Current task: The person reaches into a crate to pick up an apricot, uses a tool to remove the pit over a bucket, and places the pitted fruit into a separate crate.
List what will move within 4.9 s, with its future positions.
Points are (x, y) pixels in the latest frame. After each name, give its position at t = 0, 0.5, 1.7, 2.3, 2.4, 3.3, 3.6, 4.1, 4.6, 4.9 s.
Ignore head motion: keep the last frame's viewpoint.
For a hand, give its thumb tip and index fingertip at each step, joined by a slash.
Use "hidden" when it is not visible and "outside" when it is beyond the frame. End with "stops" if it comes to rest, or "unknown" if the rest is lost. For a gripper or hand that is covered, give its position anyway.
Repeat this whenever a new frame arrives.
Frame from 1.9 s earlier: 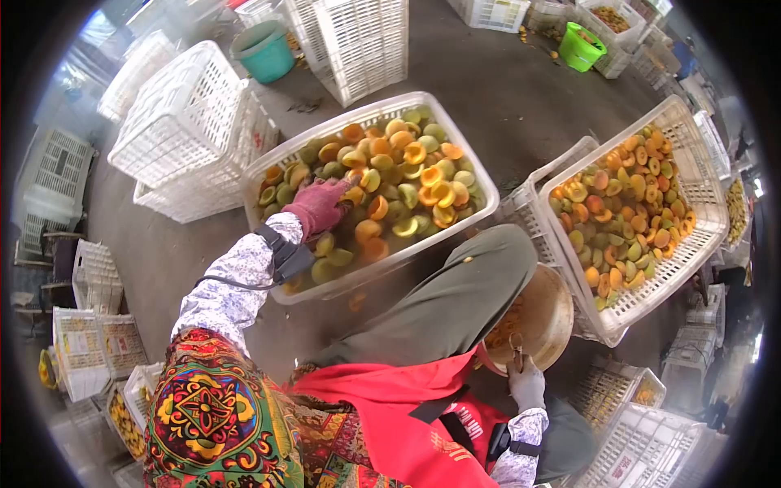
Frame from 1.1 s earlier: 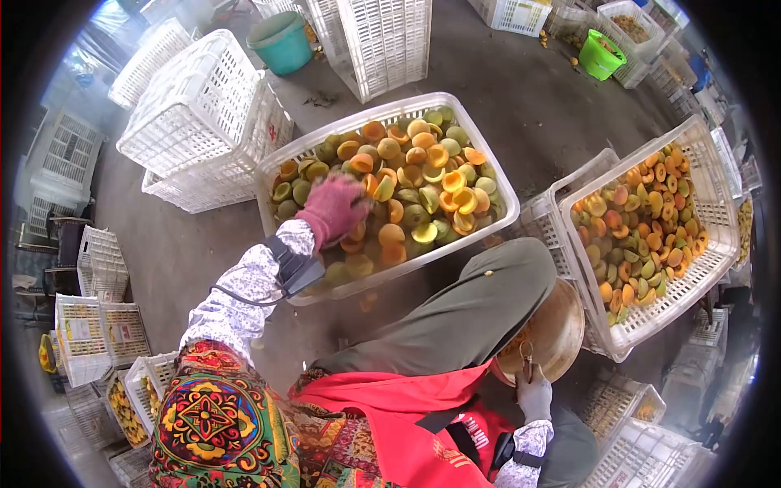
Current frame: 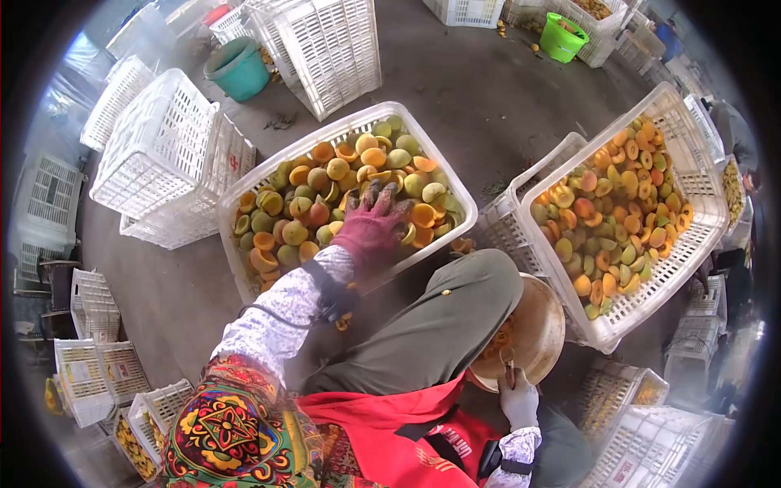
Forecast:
metal loop pitting tool with wooden handle: (509, 370) (512, 361) (510, 356) (517, 369) (517, 369) (514, 365) (513, 368) (515, 371) (521, 381) (527, 370)
left hand: (403, 228)/(409, 199) (436, 192)/(427, 161) (310, 238)/(299, 205) (286, 223)/(274, 196) (287, 220)/(273, 194) (373, 185)/(366, 151) (394, 149)/(383, 130) (419, 212)/(412, 181) (410, 213)/(407, 185) (443, 154)/(436, 129)
right hand: (502, 377)/(510, 373) (504, 367)/(512, 364) (501, 364)/(508, 355) (508, 374)/(518, 367) (507, 375)/(516, 370) (508, 371)/(515, 368) (507, 374)/(516, 368) (507, 376)/(517, 371) (512, 385)/(522, 377) (520, 377)/(531, 371)

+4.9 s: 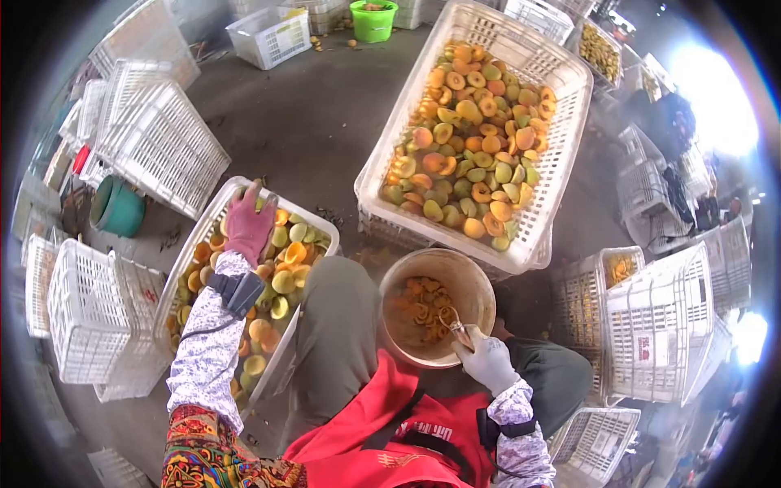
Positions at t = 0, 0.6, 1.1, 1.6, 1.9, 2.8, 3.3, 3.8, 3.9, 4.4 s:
metal loop pitting tool with wooden handle: (460, 333) (507, 311) (508, 307) (478, 249) (474, 264) (473, 305) (468, 324) (473, 326) (492, 322) (523, 317)
apricot half: hidden hidden hidden (462, 218) (464, 241) (477, 276) (472, 273) hidden hidden hidden
left hand: (275, 203)/(261, 186) (417, 175)/(415, 165) (426, 148)/(430, 133) (465, 237)/(480, 203) (472, 257)/(472, 225) (473, 243)/(490, 272) (466, 244)/(476, 260) (359, 234)/(357, 200) (442, 237)/(440, 205) (489, 234)/(481, 221)
right hand: (457, 343)/(465, 331) (505, 319)/(511, 309) (504, 318)/(510, 303) (478, 270)/(491, 252) (470, 294)/(482, 270) (462, 332)/(454, 337) (461, 354)/(459, 357) (473, 344)/(483, 337) (488, 339)/(498, 332) (518, 333)/(525, 323)

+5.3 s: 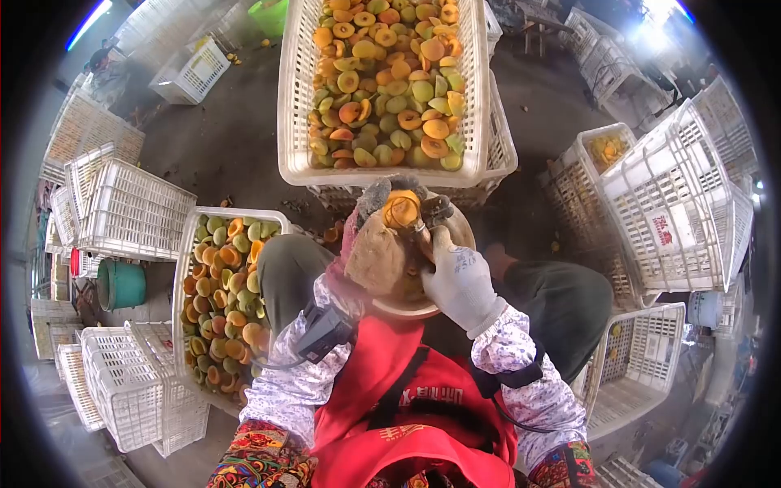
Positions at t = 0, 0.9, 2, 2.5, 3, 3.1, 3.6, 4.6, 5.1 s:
metal loop pitting tool with wooden handle: (421, 232) (429, 274) (406, 185) (408, 223) (436, 275) (435, 274) (471, 230) (444, 220) (423, 219)
apricot half: (350, 112) (350, 112) (382, 169) (396, 198) hidden hidden hidden hidden hidden
left hand: (368, 194)/(401, 190) (239, 219)/(227, 193) (385, 172)/(389, 151) (375, 167)/(397, 184) (249, 216)/(246, 201) (254, 209)/(244, 189) (449, 153)/(430, 140) (380, 172)/(420, 163) (380, 170)/(403, 167)
right hand: (421, 263)/(436, 238) (435, 289)/(448, 278) (417, 213)/(423, 192) (409, 253)/(411, 251) (440, 289)/(452, 278) (441, 286)/(454, 277) (471, 248)/(481, 239) (442, 244)/(449, 214) (418, 251)/(424, 224)

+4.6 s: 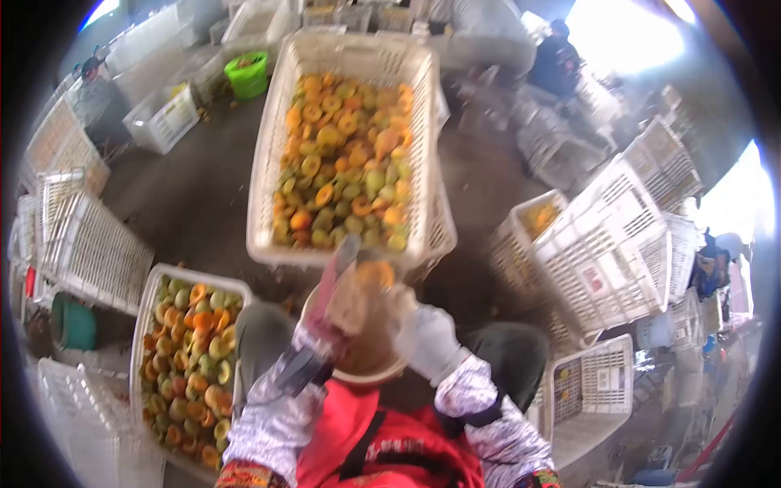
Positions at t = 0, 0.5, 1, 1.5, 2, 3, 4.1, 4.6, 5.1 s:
metal loop pitting tool with wooden handle: (395, 296) (377, 296) (370, 314) (385, 335) (393, 319) (397, 254) (395, 305) (367, 303) (359, 311)
apricot half: (376, 274) (368, 268) (365, 293) hidden hidden hidden hidden hidden hidden
apricot half: hidden hidden hidden hidden hidden (378, 239) (376, 295) (353, 284) (348, 291)
left hand: (344, 256)/(375, 249) (342, 254)/(360, 251) (356, 258)/(377, 285) (280, 241)/(290, 238) (337, 197)/(329, 190) (396, 257)/(395, 232) (362, 260)/(385, 266) (345, 275)/(354, 257) (334, 267)/(354, 279)
right hand: (394, 316)/(399, 291) (374, 322)/(378, 300) (365, 338)/(373, 346) (388, 341)/(396, 338) (397, 337)/(407, 330) (402, 275)/(410, 258) (419, 320)/(418, 302) (367, 330)/(378, 314) (362, 336)/(372, 322)

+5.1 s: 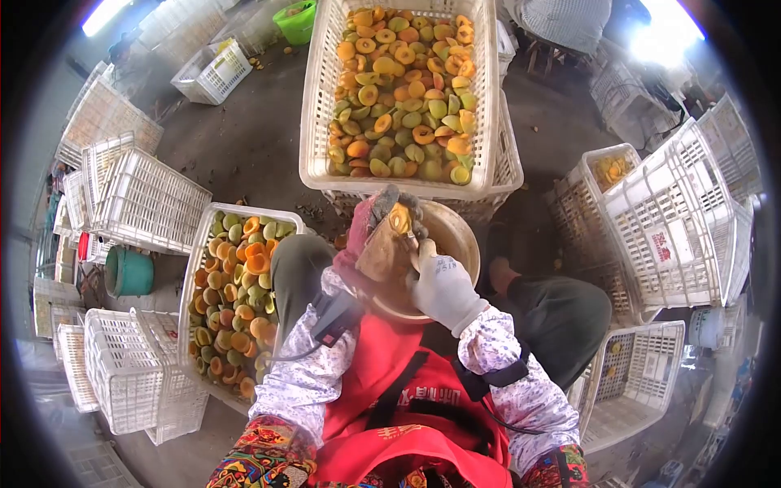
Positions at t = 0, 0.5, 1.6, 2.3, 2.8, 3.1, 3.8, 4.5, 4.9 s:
metal loop pitting tool with wooden handle: (411, 242) (414, 254) (437, 283) (464, 246) (453, 212) (411, 246) (426, 277) (398, 266) (397, 283)
apricot half: (399, 218) (404, 219) (264, 212) hidden hidden hidden hidden hidden hidden
apricot half: hidden hidden hidden hidden (394, 141) (381, 219) (379, 241) (379, 248) (379, 257)
left hand: (385, 192)/(407, 206) (383, 191)/(407, 208) (245, 199)/(257, 190) (377, 85)/(372, 75) (371, 144)/(384, 131) (372, 234)/(381, 206) (395, 268)/(400, 236) (352, 230)/(378, 227) (356, 225)/(377, 234)
right hand: (412, 269)/(424, 255) (409, 282)/(413, 270) (437, 292)/(445, 286) (466, 269)/(472, 250) (444, 237)/(455, 206) (412, 259)/(419, 229) (426, 289)/(434, 267) (408, 298)/(414, 270) (397, 297)/(403, 292)

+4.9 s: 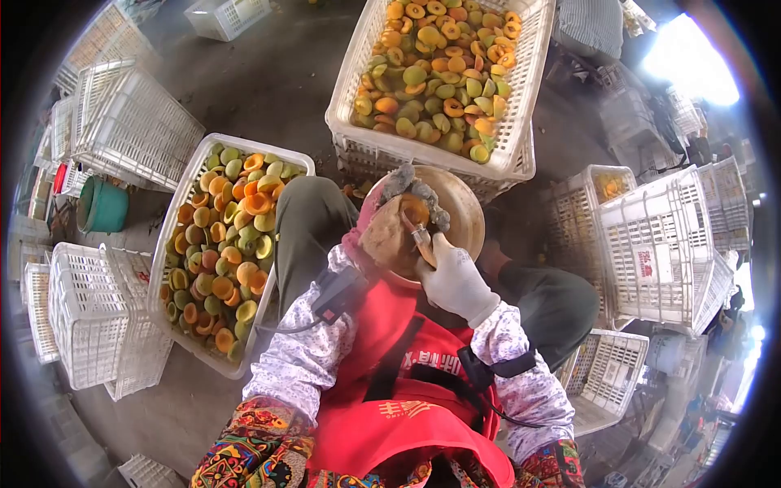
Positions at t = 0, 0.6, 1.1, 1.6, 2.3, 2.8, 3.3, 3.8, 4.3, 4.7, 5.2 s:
metal loop pitting tool with wooden handle: (422, 242) (457, 254) (472, 231) (494, 192) (463, 186) (456, 210) (440, 251) (489, 204) (477, 136) (468, 162) (459, 195)
apricot half: (414, 211) (325, 156) hidden hidden hidden hidden hidden hidden hidden hidden hidden
apricot half: hidden hidden hidden (427, 87) (463, 161) (467, 183) hidden hidden hidden hidden hidden
apricot half: hidden hidden hidden hidden hidden hidden hidden hidden (459, 109) (460, 136) (458, 159)
left hand: (396, 174)/(416, 187) (306, 149)/(311, 145) (408, 81)/(402, 69) (425, 74)/(432, 72) (441, 124)/(472, 144) (470, 136)/(487, 167) (246, 178)/(238, 164) (446, 43)/(439, 27) (439, 112)/(457, 111) (433, 110)/(454, 116) (458, 125)/(470, 151)
right hand: (420, 255)/(426, 251) (454, 265)/(464, 256) (475, 250)/(483, 239) (492, 205)/(500, 189) (459, 215)/(471, 196) (450, 239)/(439, 238) (443, 263)/(456, 258) (493, 220)/(500, 204) (477, 158)/(488, 145) (467, 204)/(475, 174) (455, 213)/(461, 194)

